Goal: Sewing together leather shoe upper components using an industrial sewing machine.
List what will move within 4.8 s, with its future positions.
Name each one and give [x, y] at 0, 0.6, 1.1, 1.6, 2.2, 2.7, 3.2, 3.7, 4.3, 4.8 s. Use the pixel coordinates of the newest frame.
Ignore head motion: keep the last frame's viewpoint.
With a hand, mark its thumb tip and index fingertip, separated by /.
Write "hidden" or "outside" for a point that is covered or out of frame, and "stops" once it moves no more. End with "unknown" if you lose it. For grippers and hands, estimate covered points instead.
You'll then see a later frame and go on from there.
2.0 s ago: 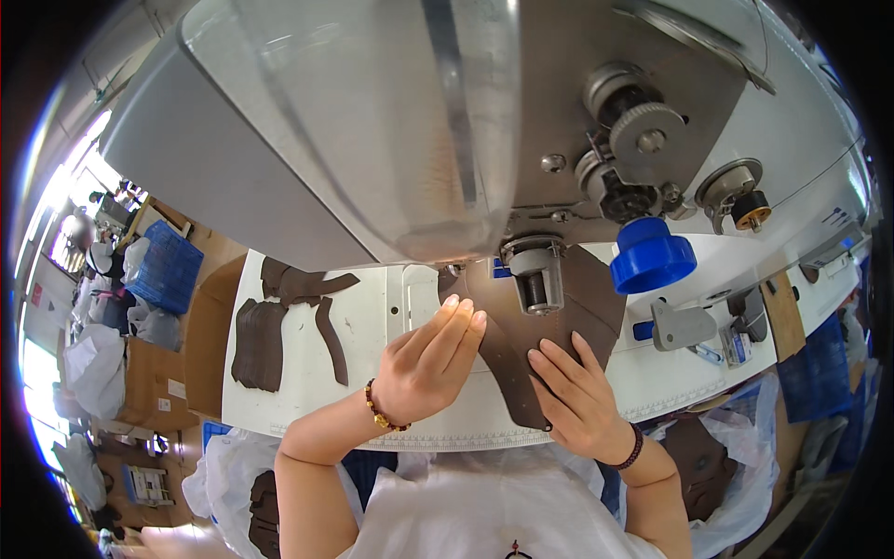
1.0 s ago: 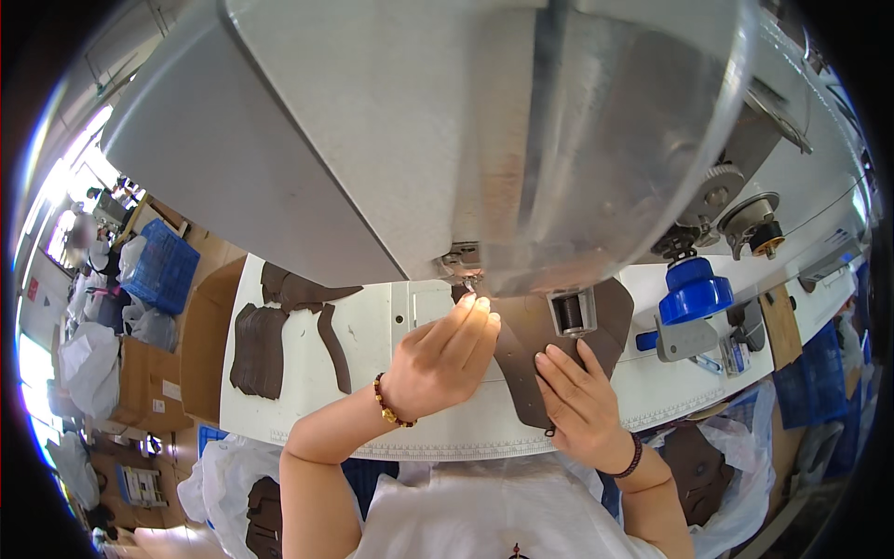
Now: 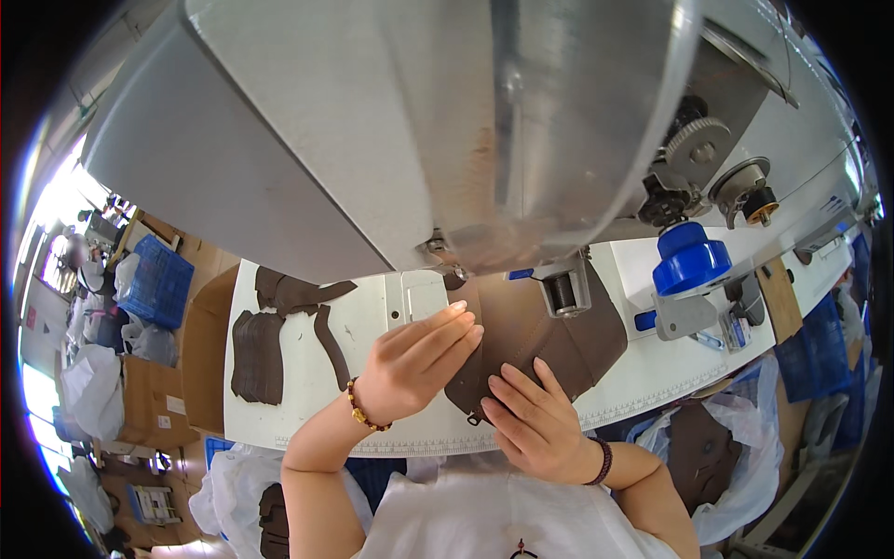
brown leather shoe upper with zipper: [534, 335] [528, 337] [527, 323] [519, 318] [527, 300] [530, 302] [530, 297] [541, 303] stops
left hand: [458, 346]/[472, 330] [453, 345]/[466, 335] [449, 320]/[467, 300] [448, 346]/[433, 302] [518, 369]/[512, 359] [518, 377]/[513, 366] [509, 362]/[519, 366] [542, 385]/[558, 365] [452, 344]/[468, 335] [463, 353]/[473, 347]
right hand: [497, 422]/[491, 402] [485, 422]/[480, 405] [494, 393]/[482, 368] [497, 393]/[516, 347] [544, 378]/[547, 369] [492, 374]/[521, 374] [525, 335]/[535, 333] [554, 377]/[528, 350] [535, 369]/[522, 342] [534, 367]/[522, 341]

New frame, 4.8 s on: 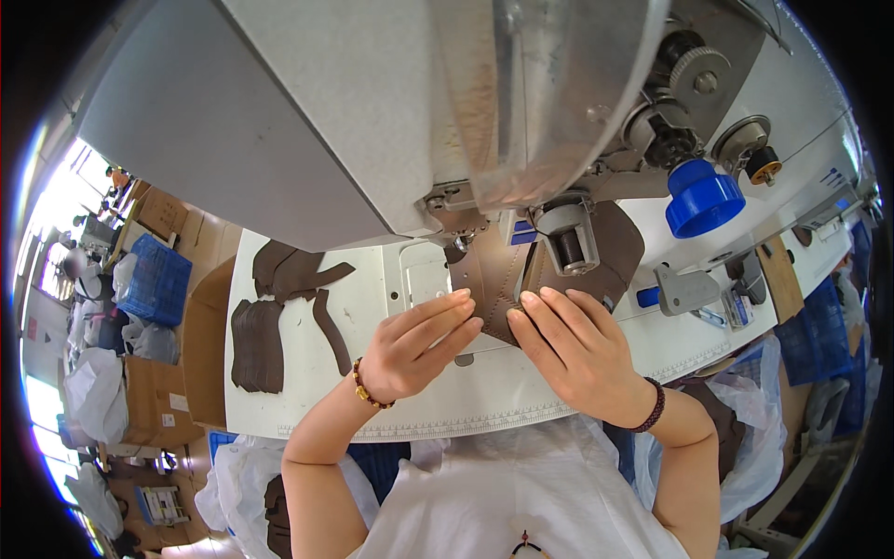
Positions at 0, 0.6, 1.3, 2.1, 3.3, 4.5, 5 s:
brown leather shoe upper with zipper: [539, 279] [546, 287] [526, 258] hidden [521, 249] [599, 327] [532, 357]
left hand: [464, 330]/[474, 323] [455, 331]/[463, 325] [452, 293]/[467, 283] [451, 280]/[468, 262] [449, 265]/[442, 267] [528, 375]/[531, 363] [378, 449]/[415, 437]
right hand: [537, 342]/[524, 315] [535, 372]/[519, 342] [545, 317]/[521, 285] [530, 286]/[526, 258] [527, 268]/[509, 245] [658, 346]/[654, 307] [571, 440]/[572, 390]

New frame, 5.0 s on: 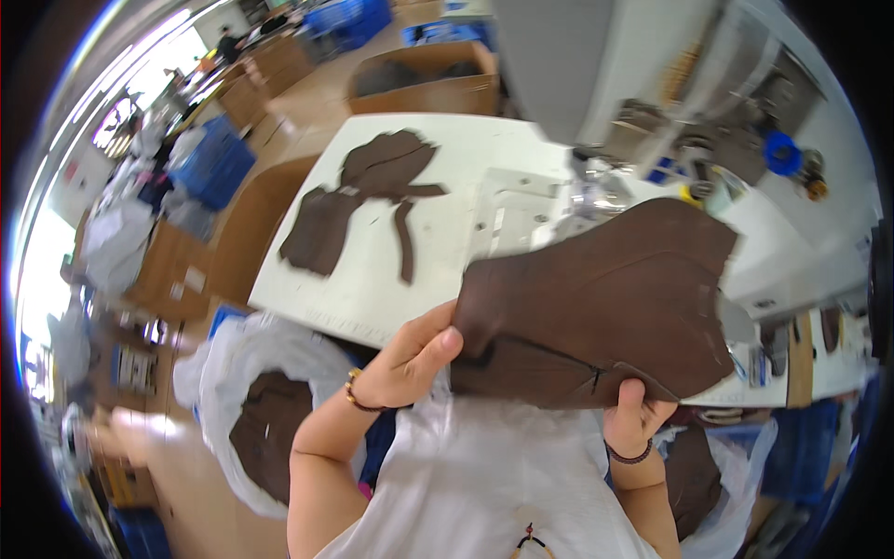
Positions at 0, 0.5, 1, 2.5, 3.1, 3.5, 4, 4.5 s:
brown leather shoe upper with zipper: [601, 310] [234, 447] [267, 431] hidden hidden hidden hidden hidden
brown leather panel with round badge: hidden hidden hidden [670, 342] [588, 307] [601, 303] [604, 309] [597, 320]
curved brown leather strip: [418, 190] [418, 190] [418, 190] [418, 190] [458, 213] [545, 254] [549, 268] [547, 266]
left hand: [454, 324]/[480, 338] [211, 395]/[211, 396] [281, 335]/[272, 317] [475, 237]/[479, 232] [439, 170]/[460, 158] [564, 264]/[584, 260] [558, 249]/[586, 236] [555, 246]/[584, 234]
right hand: [618, 392]/[630, 348] [495, 394]/[503, 306] [581, 355]/[592, 302] [731, 301]/[729, 305] [631, 231]/[640, 238] [625, 237]/[634, 232] [621, 243]/[623, 215] [617, 258]/[613, 230]

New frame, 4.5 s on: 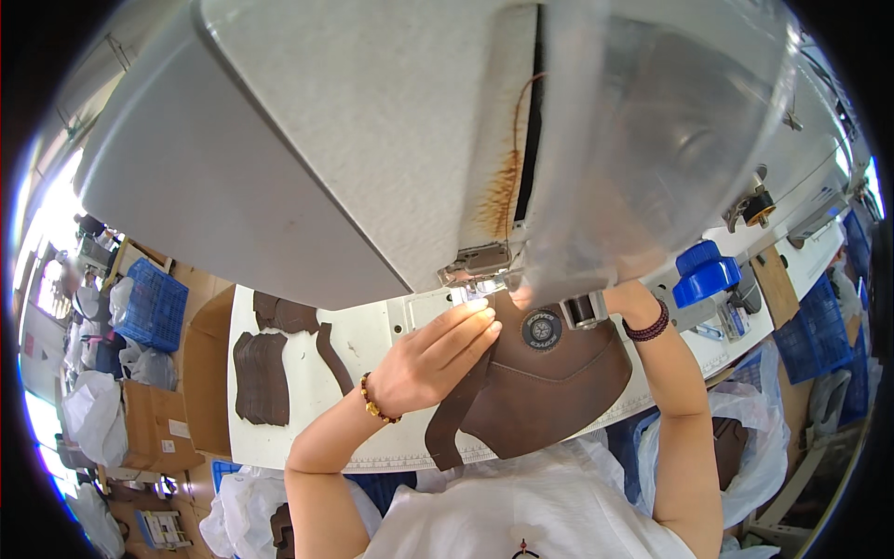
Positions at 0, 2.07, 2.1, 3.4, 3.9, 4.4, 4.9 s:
brown leather panel with round badge: [545, 375] [539, 352] [543, 351] [542, 346] [524, 344] [524, 338] [521, 311]
curved brown leather strip: [458, 394] [424, 387] [419, 386] [465, 392] [463, 369] [468, 355] [472, 349]
left hand: [468, 347]/[491, 327] [455, 353]/[468, 323] [453, 352]/[465, 329] [466, 364]/[478, 351] [461, 335]/[476, 320] [456, 332]/[475, 303] [454, 358]/[476, 342]
right hand: [543, 305]/[528, 278] [531, 415]/[510, 387] [533, 410]/[511, 385] [546, 407]/[519, 381] [554, 372]/[517, 345] [551, 341]/[513, 320] [530, 367]/[511, 343]

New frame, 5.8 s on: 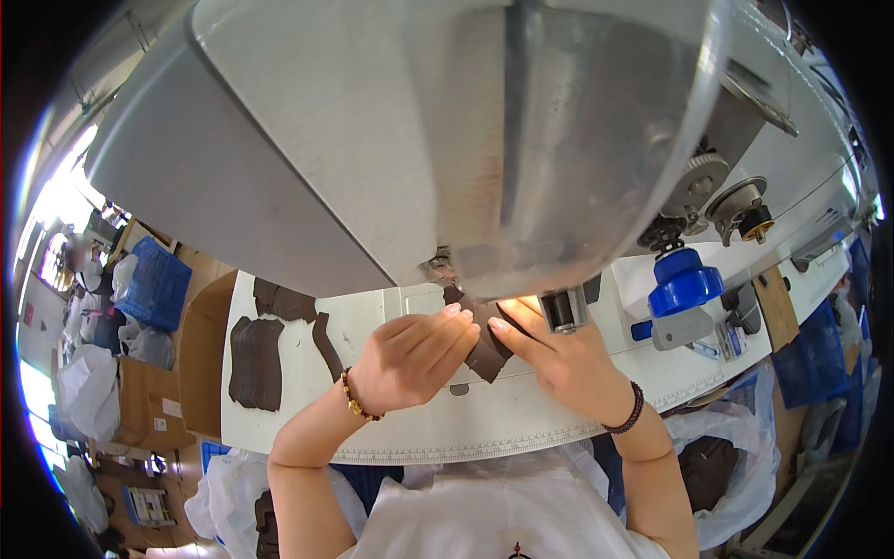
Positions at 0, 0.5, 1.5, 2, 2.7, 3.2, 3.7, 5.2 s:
brown leather panel with round badge: [496, 319] [488, 329] [486, 306] [484, 291] [482, 297] [506, 304] [511, 292] hidden
curved brown leather strip: [471, 335] [473, 332] [458, 308] [455, 294] [459, 292] hidden hidden hidden
left hand: [456, 339]/[470, 329] [449, 330]/[462, 320] [471, 347]/[487, 337] [465, 325]/[483, 314] [448, 317]/[469, 300] [444, 302]/[452, 297] [452, 302]/[454, 298] [530, 379]/[493, 398]
right hand: [534, 350]/[498, 327] [538, 327]/[499, 313] [530, 325]/[498, 317] [533, 300]/[509, 292] [528, 326]/[498, 303] [532, 312]/[505, 294] [544, 296]/[510, 271] [628, 341]/[615, 318]

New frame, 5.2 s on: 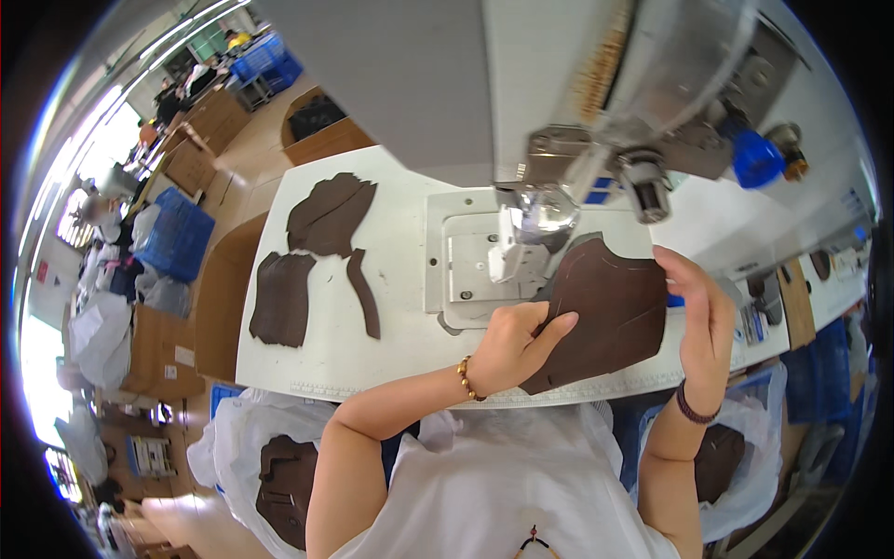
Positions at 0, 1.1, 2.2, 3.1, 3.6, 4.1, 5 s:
curved brown leather strip: [365, 293] [458, 292] [519, 221] [527, 233] [527, 231] [546, 259] [574, 278]
brown leather panel with zipper: [598, 314] [583, 302] [581, 309] [583, 309] [588, 295] [598, 283] [611, 278]
left hand: [574, 321]/[534, 339] [429, 289]/[461, 238] [512, 275]/[532, 251] [515, 262]/[533, 238] [515, 263]/[534, 237] [515, 259]/[525, 226] [527, 275]/[542, 256]
right hand: [675, 285]/[663, 264] [566, 244]/[580, 229] [577, 250]/[582, 229] [619, 202]/[578, 204] [608, 216]/[583, 209] [579, 352]/[577, 318] [621, 334]/[598, 312]

